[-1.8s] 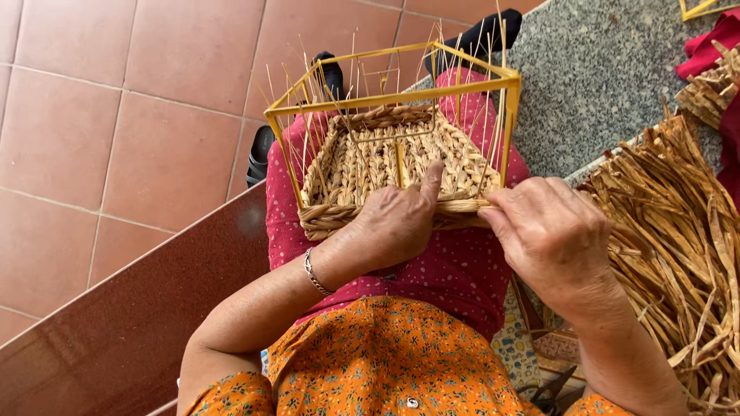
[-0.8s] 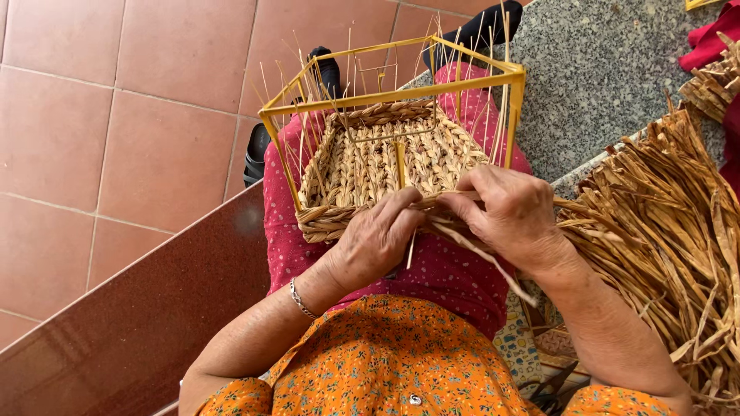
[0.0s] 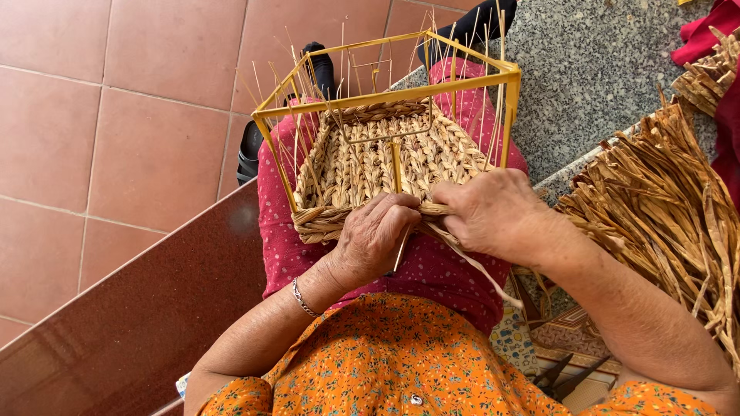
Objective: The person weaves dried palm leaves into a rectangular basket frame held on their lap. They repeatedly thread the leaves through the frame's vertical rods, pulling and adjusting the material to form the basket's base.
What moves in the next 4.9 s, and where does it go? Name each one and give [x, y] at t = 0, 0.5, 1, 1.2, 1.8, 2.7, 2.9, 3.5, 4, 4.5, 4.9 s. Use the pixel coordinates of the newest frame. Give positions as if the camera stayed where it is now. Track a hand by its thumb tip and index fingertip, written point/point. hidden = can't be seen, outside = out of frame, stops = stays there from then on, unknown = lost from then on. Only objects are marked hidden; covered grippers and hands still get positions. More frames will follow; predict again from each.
woven basket with yellow wire frame: [391, 154] [395, 150] [393, 146] [394, 148] [393, 149] [391, 152] [387, 154] [391, 151] [390, 146] [412, 147] [407, 149]
bunch of dried palm leaf weaving strands: [453, 239] [465, 237] [504, 218] [510, 222] [554, 224] [515, 233] [511, 234] [470, 216] [464, 211] [498, 243] [496, 229]
left hand: [417, 222]/[413, 216] [418, 182]/[416, 189] [425, 192]/[422, 185] [449, 188]/[435, 194] [438, 226]/[455, 197] [452, 222]/[460, 211] [456, 225]/[466, 211] [432, 230]/[446, 215] [439, 207]/[438, 191] [440, 200]/[445, 186] [440, 217]/[446, 197]
right hand: [449, 215]/[447, 208] [463, 221]/[480, 241] [442, 230]/[452, 206] [454, 234]/[461, 220] [464, 221]/[460, 203] [466, 201]/[461, 201] [468, 200]/[458, 203] [460, 209]/[453, 198] [461, 206]/[482, 199] [545, 220]/[531, 231] [609, 194]/[608, 189]

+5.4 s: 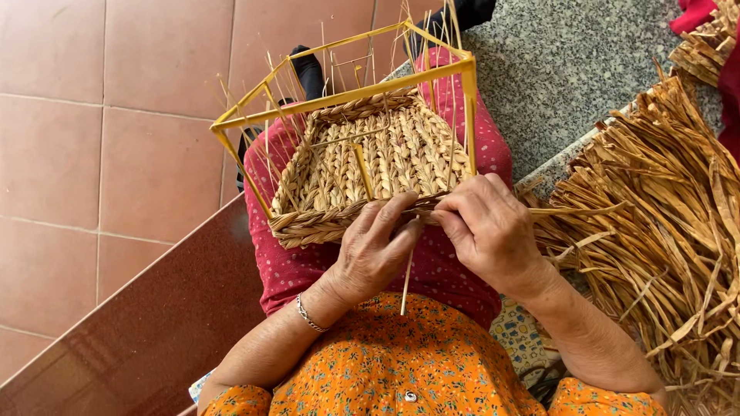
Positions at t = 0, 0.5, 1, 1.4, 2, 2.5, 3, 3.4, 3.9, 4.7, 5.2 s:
woven basket with yellow wire frame: [362, 150] [357, 150] [360, 147] [358, 150] [355, 151] [356, 148] [360, 147] [376, 141] [379, 144] [354, 149] [353, 142]
bunch of dried palm leaf weaving strands: [538, 214] [536, 204] [490, 195] [583, 176] [494, 194] [558, 188] [570, 207] [481, 239] [506, 220] [552, 195] [501, 188]
left hand: [410, 228]/[412, 220] [411, 190]/[405, 173] [412, 185]/[427, 162] [418, 209]/[445, 185] [449, 191]/[440, 181] [435, 223]/[438, 212] [437, 196]/[430, 187] [442, 190]/[437, 190] [443, 207]/[450, 192] [432, 210]/[429, 210] [443, 182]/[446, 149]
right hand: [432, 212]/[446, 207] [431, 207]/[445, 198] [472, 236]/[478, 217] [462, 188]/[463, 175] [484, 171]/[478, 161] [444, 197]/[460, 185] [451, 192]/[486, 191] [506, 263]/[502, 275] [560, 187]/[562, 181] [443, 194]/[456, 190] [473, 234]/[481, 212]

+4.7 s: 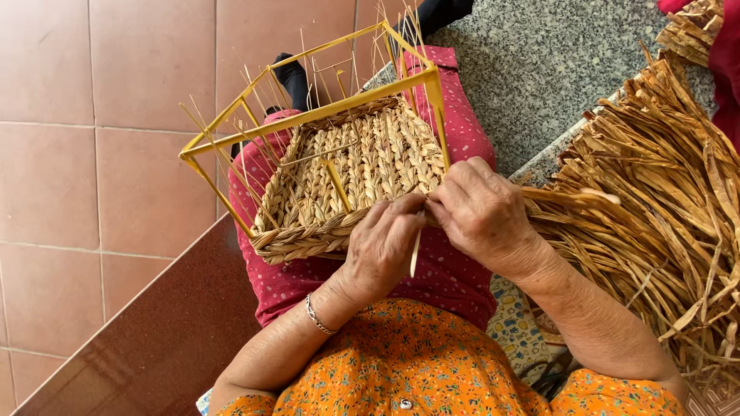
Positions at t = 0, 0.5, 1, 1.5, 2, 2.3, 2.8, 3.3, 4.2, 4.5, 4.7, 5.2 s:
woven basket with yellow wire frame: [335, 162] [334, 154] [335, 163] [337, 168] [329, 163] [341, 161] [354, 156] [339, 160] [329, 168] [342, 161] [337, 167] [350, 167]
bunch of dried palm leaf weaving strands: [538, 196] [487, 191] [501, 161] [458, 109] [434, 104] [488, 119] [525, 166] [525, 161] [497, 149] [525, 156] [571, 179] [380, 204]
left hand: [419, 218]/[415, 218] [428, 188]/[428, 155] [443, 192]/[437, 184] [428, 179]/[426, 170] [445, 212]/[433, 171] [292, 243]/[267, 227] [254, 205]/[264, 203] [408, 218]/[411, 200] [415, 185]/[426, 159] [424, 207]/[432, 188] [428, 203]/[435, 181] [455, 179]/[457, 194]
right hand: [429, 201]/[440, 197] [462, 239]/[469, 215] [506, 164]/[508, 165] [447, 147]/[430, 138] [458, 149]/[444, 140] [503, 120]/[488, 146] [591, 141]/[578, 145] [487, 176]/[485, 147] [469, 165]/[468, 158] [493, 164]/[493, 170] [517, 180]/[517, 183] [462, 245]/[465, 227]

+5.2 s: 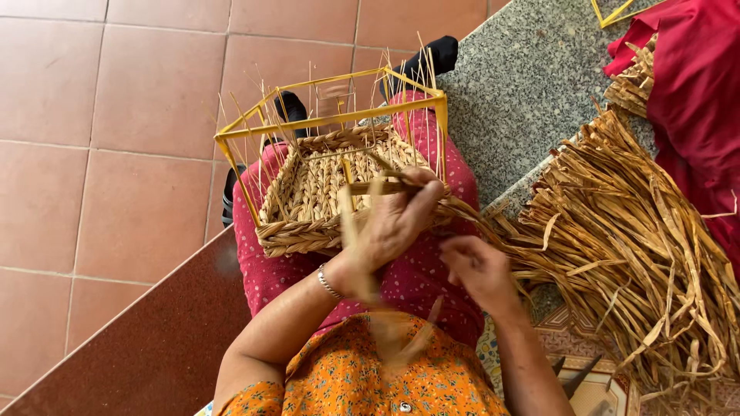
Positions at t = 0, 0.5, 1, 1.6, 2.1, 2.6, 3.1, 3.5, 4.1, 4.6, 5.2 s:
woven basket with yellow wire frame: [345, 173] [343, 165] [338, 169] [335, 164] [340, 166] [333, 168] [325, 167] [326, 166] stops
bunch of dried palm leaf weaving strands: [370, 208] [452, 194] [430, 211] [429, 223] [431, 222] [406, 221] [359, 237] [360, 225] [392, 209] [381, 194] [365, 259]
left hand: [438, 186]/[440, 201] [395, 209]/[410, 214] [425, 252]/[426, 240] [411, 181]/[418, 165] [417, 177]/[408, 131] [397, 248]/[402, 260] [236, 272]/[259, 281] [328, 281]/[326, 268] [404, 188]/[394, 190] [402, 213]/[404, 215] [363, 210]/[355, 211]
right hand: [444, 248]/[447, 234] [462, 189]/[453, 189] [450, 176]/[449, 176] [447, 171]/[439, 166] [441, 179]/[434, 179] [430, 178]/[443, 168] [431, 220]/[417, 192] [410, 193]/[409, 182] [420, 195]/[414, 183] [412, 191]/[406, 183] [401, 199]/[411, 197]

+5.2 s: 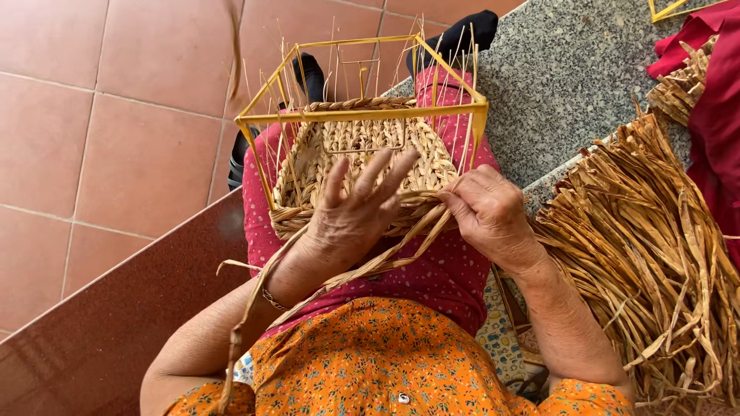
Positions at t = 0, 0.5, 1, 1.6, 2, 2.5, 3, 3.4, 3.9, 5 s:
bunch of dried palm leaf weaving strands: [387, 252] [363, 229] [288, 223] [370, 194] [338, 185] [368, 238] [366, 244] [355, 228] [335, 218] [353, 227]
left hand: [391, 199]/[385, 200] [321, 221]/[344, 199] [361, 226]/[382, 196] [428, 181]/[417, 172] [401, 234]/[406, 221] [368, 220]/[366, 187] [346, 249]/[341, 248] [357, 269]/[337, 227] [339, 210]/[340, 190] [346, 201]/[353, 172]
right hand: [435, 194]/[447, 194] [439, 174]/[455, 160] [435, 211]/[420, 185] [437, 207]/[432, 187] [419, 191]/[419, 187] [412, 206]/[417, 200] [417, 189]/[425, 193] [415, 180]/[411, 173] [398, 204]/[396, 191] [403, 214]/[398, 202]

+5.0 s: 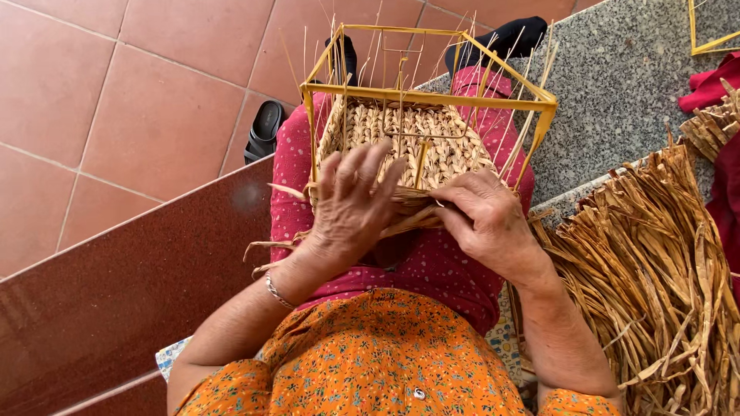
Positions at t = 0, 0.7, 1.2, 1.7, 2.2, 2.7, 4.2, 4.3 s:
bunch of dried palm leaf weaving strands: [387, 214] [375, 208] [384, 188] [429, 148] [443, 148] [411, 157] [344, 210] [342, 211]
left hand: [382, 187]/[397, 158] [379, 235]/[389, 206] [367, 206]/[372, 181] [414, 175]/[426, 148] [406, 172]/[414, 147] [402, 197]/[386, 163] [363, 252]/[331, 221] [360, 267]/[317, 217]
right hand: [439, 209]/[438, 196] [438, 166]/[440, 161] [424, 196]/[428, 183] [425, 179]/[428, 169] [425, 185]/[435, 168] [416, 187]/[419, 176] [414, 180]/[406, 173] [424, 205]/[413, 182]

